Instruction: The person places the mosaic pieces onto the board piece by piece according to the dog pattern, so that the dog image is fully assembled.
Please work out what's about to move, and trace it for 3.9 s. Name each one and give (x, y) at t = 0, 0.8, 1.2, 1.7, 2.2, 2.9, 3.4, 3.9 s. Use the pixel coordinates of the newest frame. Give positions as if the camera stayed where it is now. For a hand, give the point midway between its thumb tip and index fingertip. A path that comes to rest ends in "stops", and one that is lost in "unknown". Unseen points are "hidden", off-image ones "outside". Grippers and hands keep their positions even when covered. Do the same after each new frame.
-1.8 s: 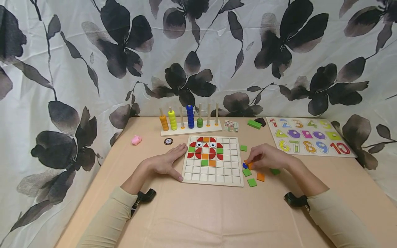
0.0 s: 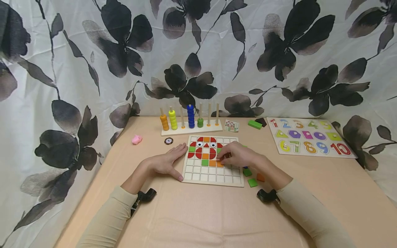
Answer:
teal quarter-circle tile: hidden (255, 157) (257, 157) (244, 149) (227, 162) stops
right hand: (219, 161) (253, 155) (256, 158) (244, 150) (225, 161) (230, 162) (243, 165) (245, 167)

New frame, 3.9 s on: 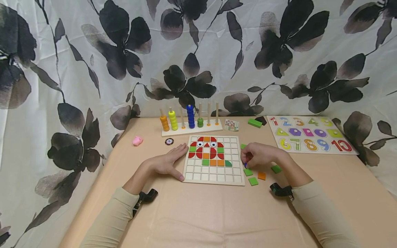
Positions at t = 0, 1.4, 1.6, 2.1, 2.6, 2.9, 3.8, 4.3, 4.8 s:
blue half-circle tile: (246, 165) (235, 165) stops
green square tile: (276, 169) (276, 169) (276, 169) (276, 169) (274, 168) (257, 158) (205, 169) stops
right hand: (245, 166) (234, 167) (234, 166) (262, 159) (274, 169) (257, 160) (203, 173) (208, 170) (246, 159)

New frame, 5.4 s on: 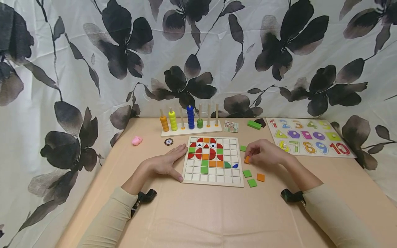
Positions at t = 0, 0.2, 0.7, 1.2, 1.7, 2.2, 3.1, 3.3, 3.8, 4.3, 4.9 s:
orange square tile: (247, 160) (243, 155) (217, 162) (212, 170) stops
orange square tile: (261, 178) (261, 178) (261, 178) (261, 178) (261, 178) (261, 178) (257, 161) (247, 153) (228, 153) (218, 167) (219, 171)
right hand: (246, 159) (243, 153) (216, 160) (209, 169) (210, 169) (245, 165) (254, 162) (247, 154) (227, 153) (217, 167) (217, 171)

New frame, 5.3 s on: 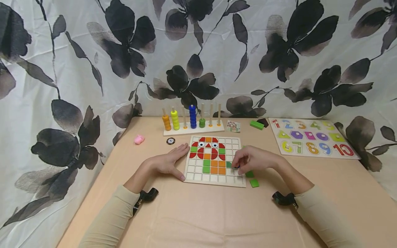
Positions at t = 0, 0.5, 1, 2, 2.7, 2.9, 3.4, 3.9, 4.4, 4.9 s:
green square tile: (254, 183) (254, 182) (250, 162) (230, 172) stops
green square tile: (250, 174) (250, 174) (247, 164) hidden (248, 163) (248, 163) (248, 163) (248, 163) hidden hidden
green square tile: (245, 148) (245, 148) (245, 148) (245, 148) (245, 148) (245, 148) (246, 148) (222, 154) (206, 176) (207, 177)
right hand: (235, 172) (252, 184) (250, 163) (227, 171) (236, 149) (244, 146) (246, 150) (222, 156) (205, 179) (205, 182)

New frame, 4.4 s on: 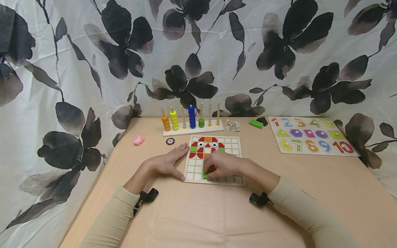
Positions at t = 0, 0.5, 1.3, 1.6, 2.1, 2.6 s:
green square tile: hidden hidden (246, 162) (246, 163) (240, 159) (230, 177)
right hand: (204, 179) (204, 182) (245, 161) (245, 164) (239, 159) (228, 175)

